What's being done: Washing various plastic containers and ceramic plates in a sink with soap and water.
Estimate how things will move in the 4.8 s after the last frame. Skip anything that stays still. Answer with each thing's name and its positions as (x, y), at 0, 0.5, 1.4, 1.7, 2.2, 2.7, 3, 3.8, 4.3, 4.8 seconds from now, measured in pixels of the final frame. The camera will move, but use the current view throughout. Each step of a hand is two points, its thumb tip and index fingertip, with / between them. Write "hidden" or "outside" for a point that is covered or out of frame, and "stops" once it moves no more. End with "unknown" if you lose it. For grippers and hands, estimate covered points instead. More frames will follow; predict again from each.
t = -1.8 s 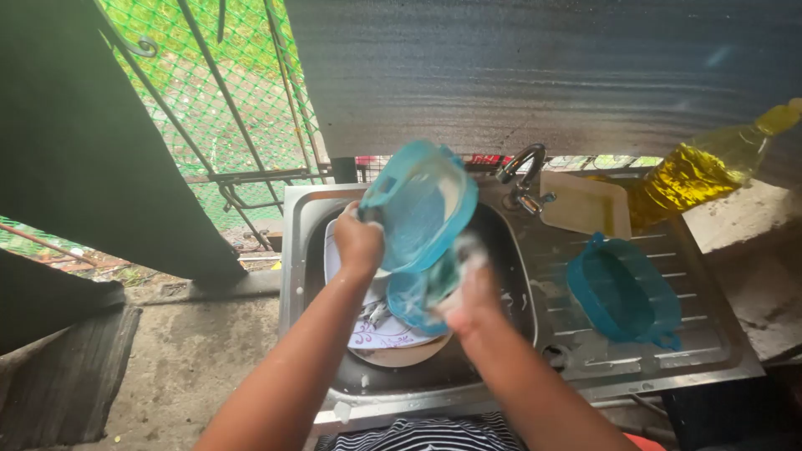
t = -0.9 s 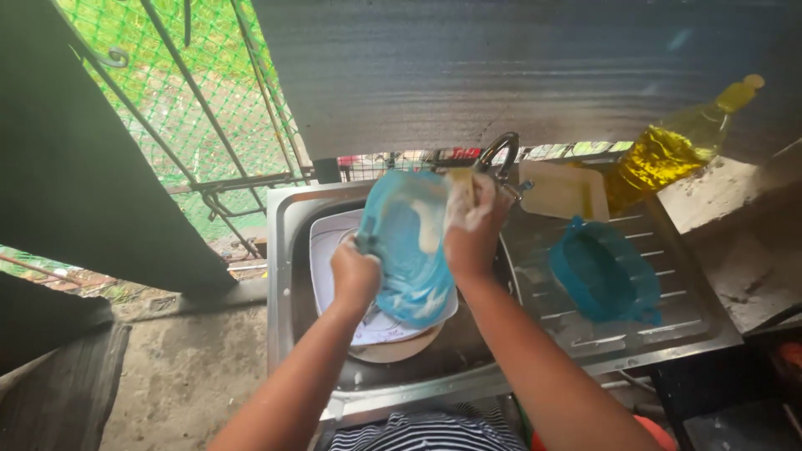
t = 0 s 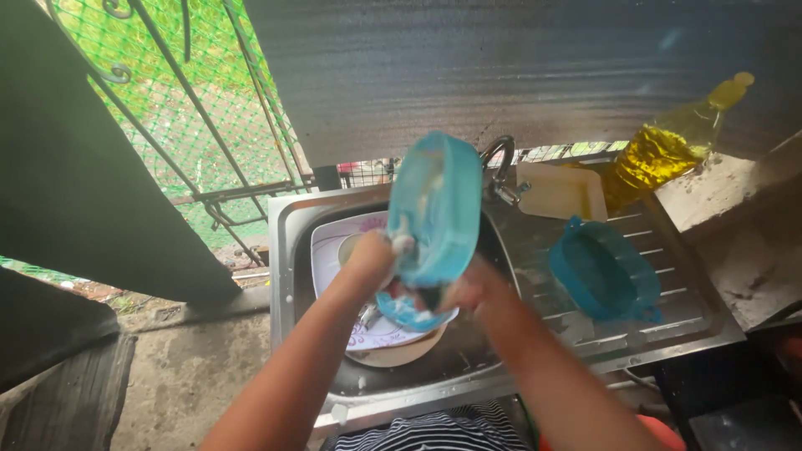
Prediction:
blue oval plastic container: (435, 209) (485, 261) (510, 287) stops
blue plastic container with loop handles: (603, 272) (603, 272) (639, 268) (623, 282) (546, 234) (500, 232) (498, 231) (418, 258) (404, 243) (419, 252)
yellow and green sponge: (432, 296) (578, 256) (635, 178) (574, 186) (575, 184) (528, 214) (457, 205) (433, 206) (404, 270) (394, 260)
left hand: (416, 239)/(415, 250) (462, 284)/(468, 303) (621, 230)/(575, 237) (572, 254)/(573, 246) (494, 228)/(489, 238) (455, 214)/(447, 205) (451, 221)/(438, 199) (390, 212)/(377, 210) (373, 216)/(367, 209) (370, 217)/(368, 222)
right hand: (430, 232)/(402, 245) (605, 240)/(573, 234) (634, 191)/(645, 154) (587, 198)/(578, 173) (588, 193)/(581, 171) (543, 232)/(543, 203) (458, 215)/(463, 197) (416, 233)/(410, 221) (404, 287)/(399, 271) (392, 253)/(377, 244)

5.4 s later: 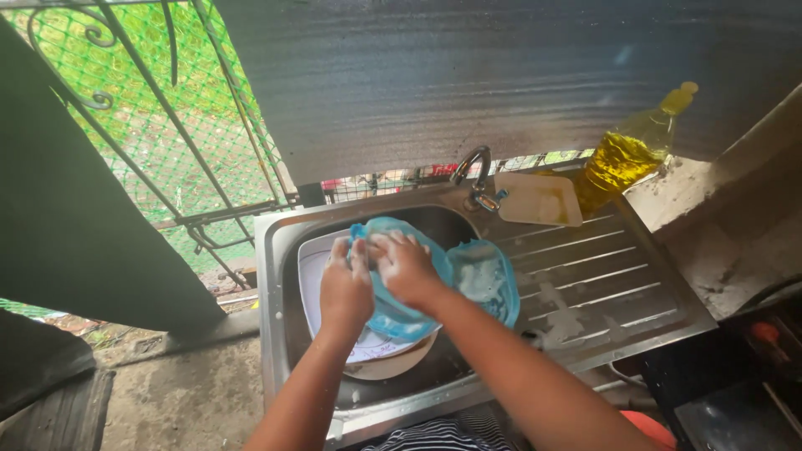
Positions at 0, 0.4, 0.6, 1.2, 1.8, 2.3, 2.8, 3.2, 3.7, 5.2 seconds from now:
blue plastic container with loop handles: (403, 267) (451, 255) (471, 253) (486, 230) (479, 202) (453, 209) (414, 229) (444, 270) (408, 245) (396, 282)
yellow and green sponge: (386, 253) (555, 200) (568, 181) (581, 170) (501, 221) (417, 223) (460, 197) (445, 178) (479, 249) (549, 180)
left hand: (357, 240)/(352, 239) (387, 227)/(390, 234) (413, 231)/(411, 238) (419, 222)/(427, 230) (443, 204)/(433, 195) (409, 194)/(400, 182) (352, 201)/(346, 205) (398, 241)/(399, 226) (369, 260)/(371, 252) (343, 289)/(338, 289)
right hand: (379, 254)/(373, 243) (549, 210)/(529, 217) (569, 186)/(547, 195) (566, 179)/(545, 192) (523, 197)/(500, 210) (421, 232)/(406, 228) (466, 214)/(453, 200) (455, 179)/(441, 172) (477, 216)/(454, 226) (490, 216)/(495, 208)

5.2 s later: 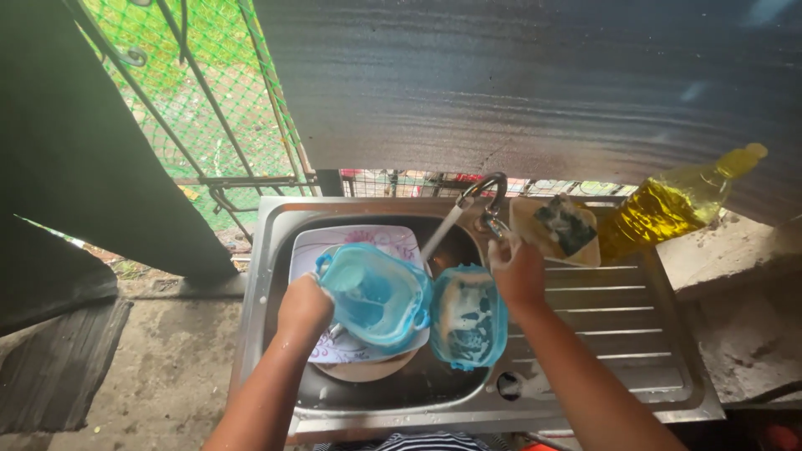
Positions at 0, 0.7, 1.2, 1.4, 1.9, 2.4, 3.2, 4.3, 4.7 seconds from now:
blue oval plastic container: (469, 317) (442, 262) (407, 254) (426, 257) (416, 247) (392, 229) (478, 251) (426, 239) (464, 240)
blue plastic container with loop handles: (373, 294) (359, 333) (388, 324) (390, 323) (399, 312) stops
left hand: (319, 288)/(317, 286) (307, 348)/(306, 359) (334, 282)/(326, 298) (348, 262)/(345, 281) (388, 257)/(371, 253) (366, 219)/(344, 186) (442, 205)/(442, 222) (394, 220)/(406, 201) (427, 195)/(430, 204)
right hand: (493, 242)/(502, 235) (482, 251)/(486, 239) (454, 244)/(456, 229) (463, 243)/(458, 236) (460, 242)/(461, 231) (427, 217)/(429, 198) (522, 234)/(517, 255) (445, 192)/(452, 203) (506, 224)/(487, 235)

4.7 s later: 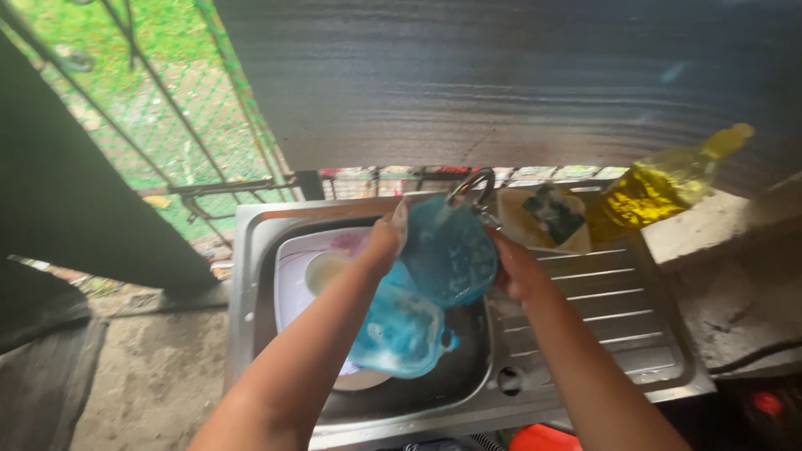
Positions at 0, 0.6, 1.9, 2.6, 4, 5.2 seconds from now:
blue oval plastic container: (449, 251) (455, 259) (409, 239) (378, 226) (354, 234) (474, 272)
left hand: (404, 203)/(409, 210) (436, 231)/(438, 245) (383, 188)/(369, 201) (351, 209)/(322, 186) (304, 206)/(293, 206) (429, 246)/(418, 257)
right hand: (488, 227)/(470, 240) (472, 283)/(470, 271) (443, 233)/(439, 238) (420, 204)/(421, 203) (384, 177)/(368, 190) (537, 257)/(521, 260)

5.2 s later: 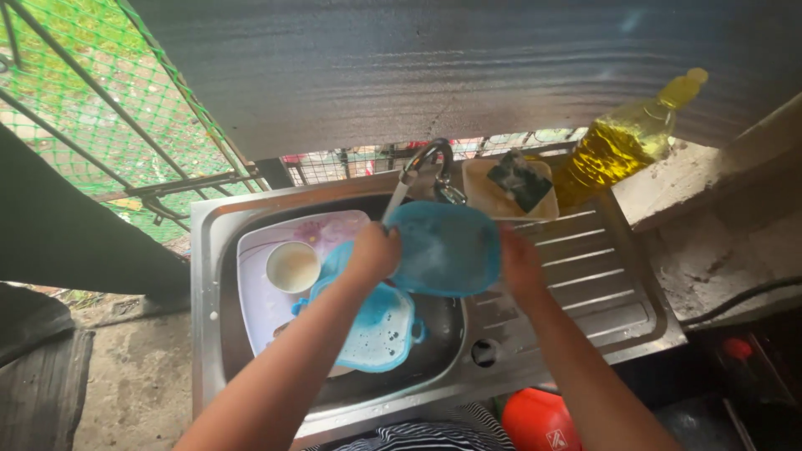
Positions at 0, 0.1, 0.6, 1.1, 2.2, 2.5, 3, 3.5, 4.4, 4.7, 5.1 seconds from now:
blue oval plastic container: (444, 249) (455, 252) (476, 262) (410, 239) (423, 244) (470, 255) (451, 231) (340, 226) (350, 222) (353, 229) (350, 233)
left hand: (396, 227)/(387, 239) (408, 228)/(399, 238) (449, 235)/(430, 230) (375, 210)/(349, 209) (381, 228)/(366, 228) (441, 236)/(417, 227) (423, 213)/(397, 194) (299, 218)/(304, 232) (307, 219)/(311, 237) (309, 228)/(311, 236) (307, 233)/(310, 239)
right hand: (504, 229)/(490, 234) (549, 247)/(527, 241) (587, 317)/(592, 308) (482, 280)/(477, 263) (611, 273)/(611, 261) (616, 296)/(627, 286) (462, 287)/(463, 268) (594, 295)/(616, 266) (577, 254)/(597, 242) (503, 254)/(516, 234) (538, 243)/(540, 233)

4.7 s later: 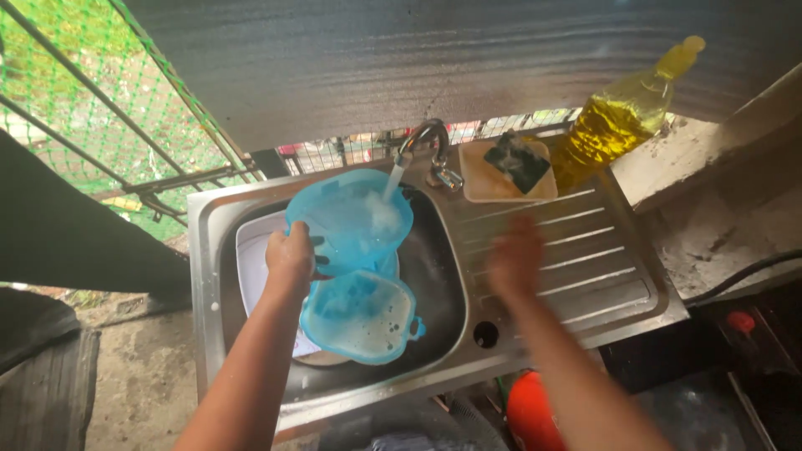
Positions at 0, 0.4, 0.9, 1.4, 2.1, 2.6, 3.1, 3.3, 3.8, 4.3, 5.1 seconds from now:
blue oval plastic container: (348, 222) (346, 226) (345, 221) (354, 230) (391, 238) (372, 230) (398, 221) (421, 228) (395, 233) (353, 203) (382, 218)
left hand: (304, 222)/(307, 230) (302, 227)/(306, 233) (301, 219)/(297, 230) (300, 211)/(298, 223) (362, 188)/(380, 200) (317, 191)/(353, 205) (330, 194)/(362, 195) (370, 192)/(383, 202) (371, 207)/(378, 212) (307, 187)/(305, 185) (348, 180)/(331, 188)
right hand: (501, 241)/(513, 220) (536, 228)/(538, 218) (411, 210)/(406, 209) (392, 212)/(386, 216) (422, 278)/(407, 244) (339, 204)/(335, 175) (428, 174)/(418, 191) (454, 196)/(449, 204) (412, 247)/(420, 235) (388, 181)/(388, 183) (413, 219)/(399, 231)

